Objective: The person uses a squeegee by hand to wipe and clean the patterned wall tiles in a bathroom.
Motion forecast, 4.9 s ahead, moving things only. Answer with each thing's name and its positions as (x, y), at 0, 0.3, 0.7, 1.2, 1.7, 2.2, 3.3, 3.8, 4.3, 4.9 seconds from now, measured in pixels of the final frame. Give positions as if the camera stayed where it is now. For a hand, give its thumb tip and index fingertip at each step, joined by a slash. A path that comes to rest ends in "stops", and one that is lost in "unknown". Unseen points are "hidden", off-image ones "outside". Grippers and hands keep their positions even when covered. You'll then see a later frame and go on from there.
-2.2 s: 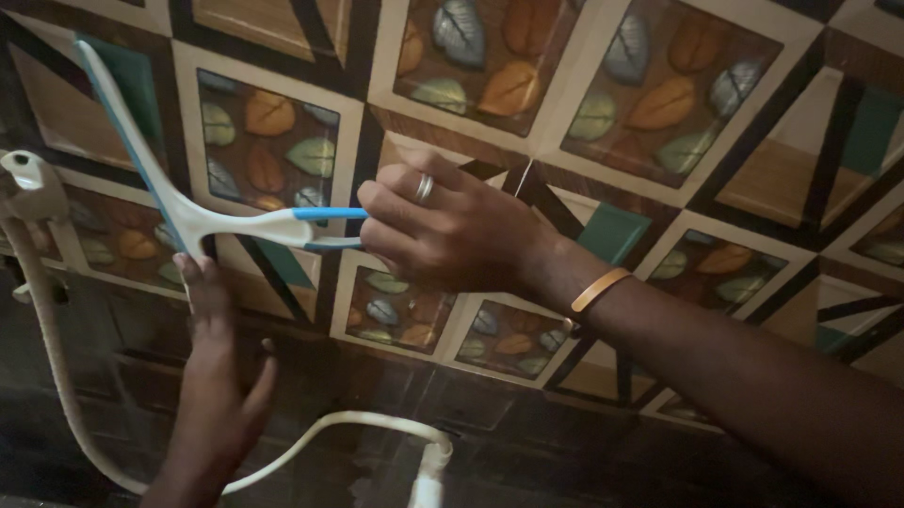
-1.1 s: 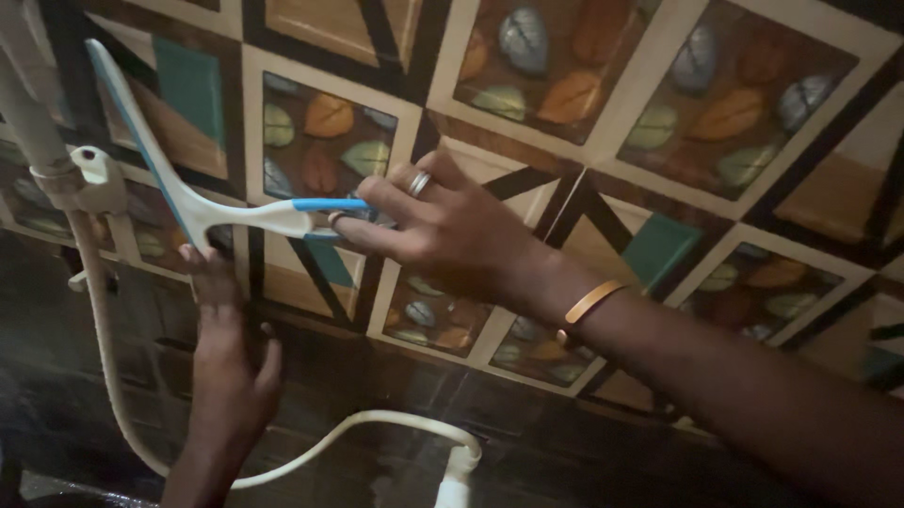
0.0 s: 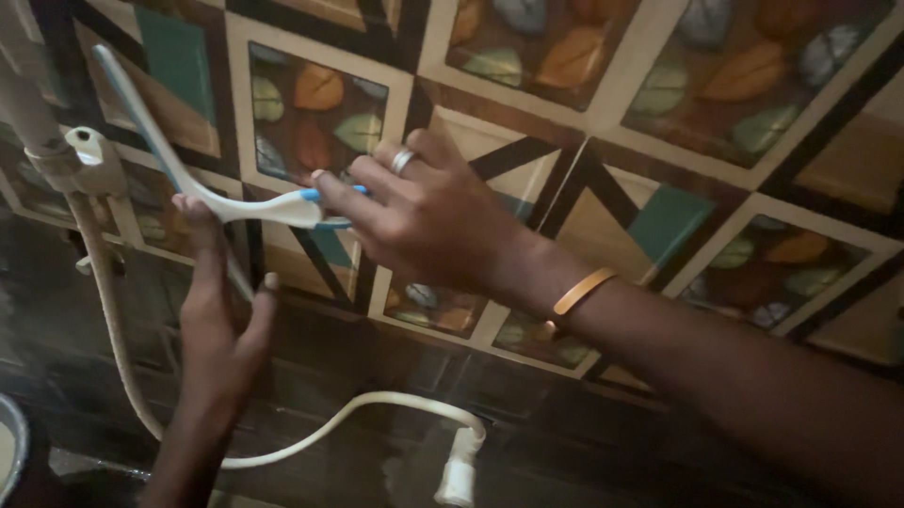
white and blue squeegee: (219, 207) (297, 193) (317, 192) (221, 185) (152, 200) (232, 201) (146, 209) (179, 212) (259, 190) (202, 201)
left hand: (267, 280)/(183, 194) (343, 281)/(280, 188) (363, 286)/(304, 180) (247, 275)/(189, 172) (190, 273)/(122, 180) (270, 281)/(209, 181) (203, 282)/(119, 187) (229, 288)/(154, 190) (286, 283)/(243, 179) (244, 286)/(175, 186)
right hand: (357, 227)/(328, 177) (438, 220)/(415, 163) (451, 226)/(426, 169) (345, 227)/(321, 160) (268, 212)/(241, 174) (352, 236)/(325, 189) (268, 232)/(225, 207) (303, 235)/(259, 207) (380, 236)/(350, 200) (320, 245)/(287, 212)

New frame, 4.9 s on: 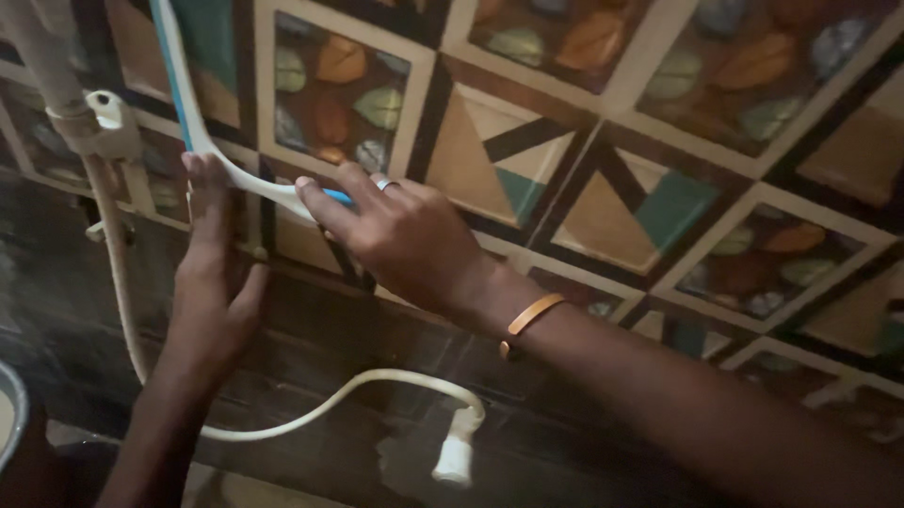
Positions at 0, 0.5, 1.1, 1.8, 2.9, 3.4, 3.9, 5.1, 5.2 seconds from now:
white and blue squeegee: (220, 164) (168, 162) (233, 159) (205, 166) (264, 165) (238, 160) (160, 156) (285, 152) (277, 153)
left hand: (258, 253)/(193, 147) (217, 253)/(148, 147) (269, 254)/(217, 145) (252, 262)/(188, 153) (299, 262)/(252, 151) (281, 258)/(210, 141) (211, 252)/(133, 138) (305, 270)/(279, 143) (298, 269)/(266, 144)
right hand: (338, 215)/(306, 179) (290, 208)/(255, 180) (359, 203)/(324, 171) (330, 220)/(289, 181) (376, 232)/(350, 184) (355, 219)/(326, 178) (278, 205)/(248, 180) (391, 243)/(379, 186) (376, 244)/(366, 188)

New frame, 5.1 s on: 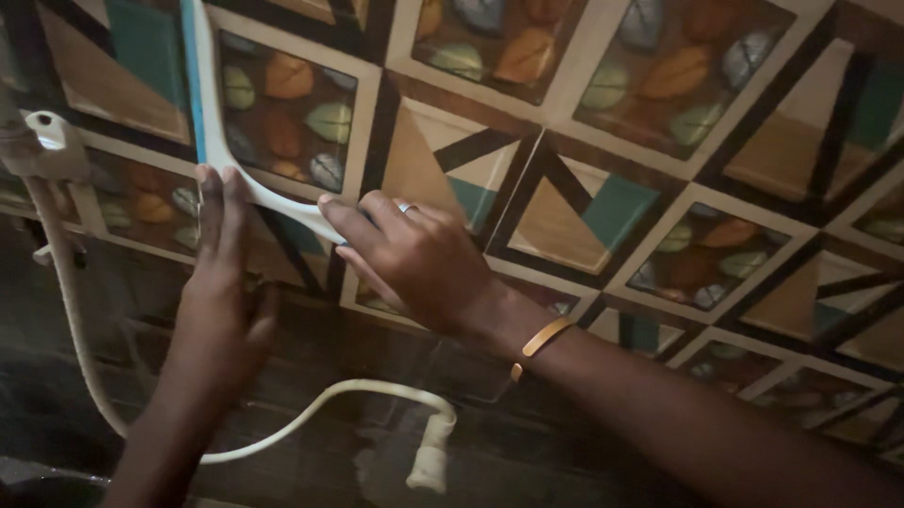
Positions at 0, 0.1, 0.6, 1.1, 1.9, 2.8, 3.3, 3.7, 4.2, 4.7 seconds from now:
white and blue squeegee: (234, 174) (227, 175) (113, 178) (106, 178) (227, 182) (93, 177) (94, 186) (170, 191) (237, 191) (209, 175)
left hand: (263, 289)/(227, 164) (256, 288)/(216, 166) (184, 281)/(98, 166) (180, 272)/(84, 164) (272, 294)/(222, 171) (170, 275)/(69, 160) (177, 279)/(70, 173) (229, 296)/(159, 184) (279, 303)/(234, 185) (256, 280)/(202, 169)
right hand: (347, 257)/(331, 203) (332, 259)/(318, 205) (228, 245)/(206, 197) (219, 246)/(195, 198) (337, 255)/(326, 200) (204, 247)/(188, 203) (201, 248)/(187, 205) (271, 261)/(257, 203) (333, 256)/(325, 205) (308, 247)/(299, 191)

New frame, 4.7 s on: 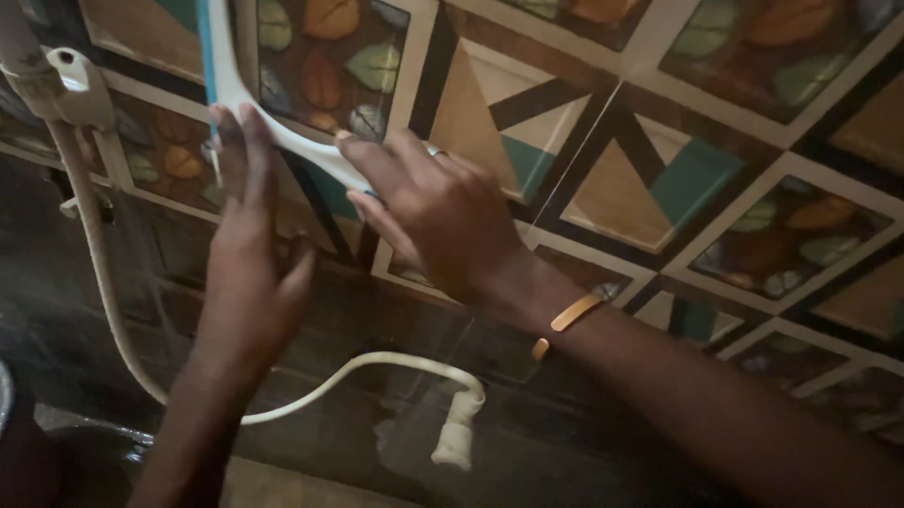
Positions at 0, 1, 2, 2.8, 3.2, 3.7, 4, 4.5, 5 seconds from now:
white and blue squeegee: (250, 113) (134, 116) (235, 127) (136, 131) (187, 135) (234, 139) (218, 137) (140, 129) (134, 132)
left hand: (294, 238)/(242, 105) (216, 237)/(113, 102) (290, 251)/(230, 115) (217, 244)/(119, 117) (253, 254)/(171, 122) (304, 260)/(224, 129) (296, 257)/(207, 131) (229, 235)/(132, 121) (222, 239)/(116, 129)
right hand: (355, 202)/(349, 136) (247, 195)/(229, 139) (338, 208)/(322, 144) (243, 205)/(232, 158) (297, 220)/(277, 152) (333, 226)/(319, 164) (317, 221)/(304, 161) (238, 202)/(231, 165) (229, 210)/(218, 167)

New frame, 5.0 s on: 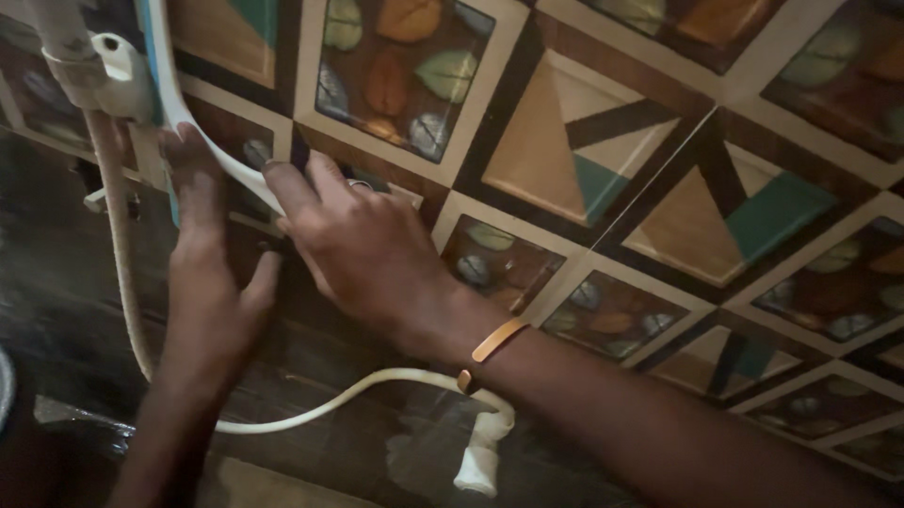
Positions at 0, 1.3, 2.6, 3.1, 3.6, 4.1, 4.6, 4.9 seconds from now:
white and blue squeegee: (194, 131) (337, 168) (181, 132) (242, 153) (329, 187) (386, 216) (384, 217) (381, 201)
left hand: (272, 248)/(175, 127) (383, 303)/(335, 163) (270, 257)/(160, 123) (297, 282)/(233, 144) (361, 312)/(320, 179) (424, 255)/(347, 201) (448, 218)/(324, 177) (465, 254)/(377, 179)
right hand: (288, 221)/(280, 174) (420, 266)/(425, 206) (269, 231)/(268, 180) (337, 249)/(333, 189) (446, 293)/(452, 222) (501, 306)/(520, 253) (526, 293)/(528, 241) (531, 151)/(528, 80)

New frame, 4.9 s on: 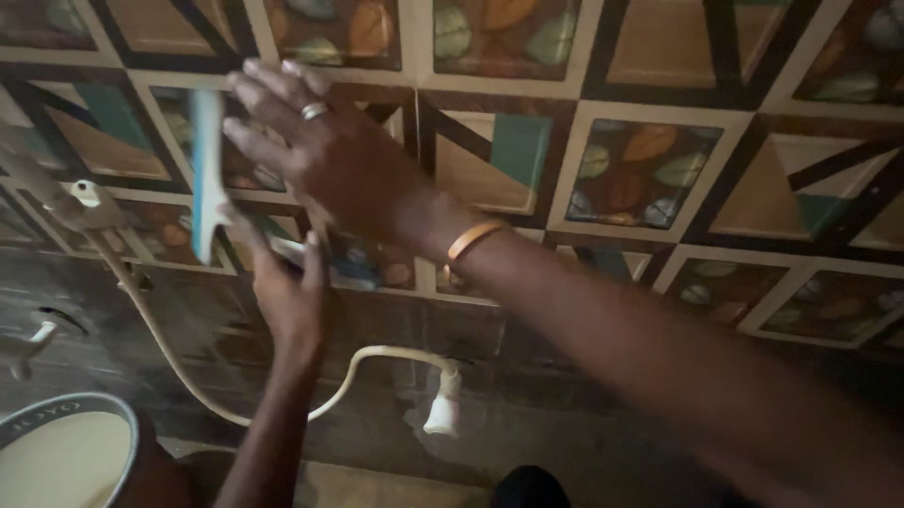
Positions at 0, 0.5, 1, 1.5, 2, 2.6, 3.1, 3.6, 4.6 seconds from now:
white and blue squeegee: (226, 212) (224, 146) (230, 155) (246, 152) (294, 190) (285, 211) (262, 197) (239, 201) (225, 210)
left hand: (314, 232)/(215, 200) (270, 252)/(221, 161) (274, 251)/(221, 195) (267, 256)/(220, 185) (300, 275)/(260, 219) (309, 295)/(259, 241) (294, 263)/(252, 210) (278, 254)/(230, 208) (247, 246)/(207, 213)
right hand: (277, 153)/(231, 118) (304, 126)/(261, 105) (323, 137)/(276, 113) (353, 203)/(342, 166) (354, 232)/(366, 181) (325, 243)/(308, 206) (336, 233)/(312, 194) (340, 227)/(307, 195) (337, 227)/(303, 204)

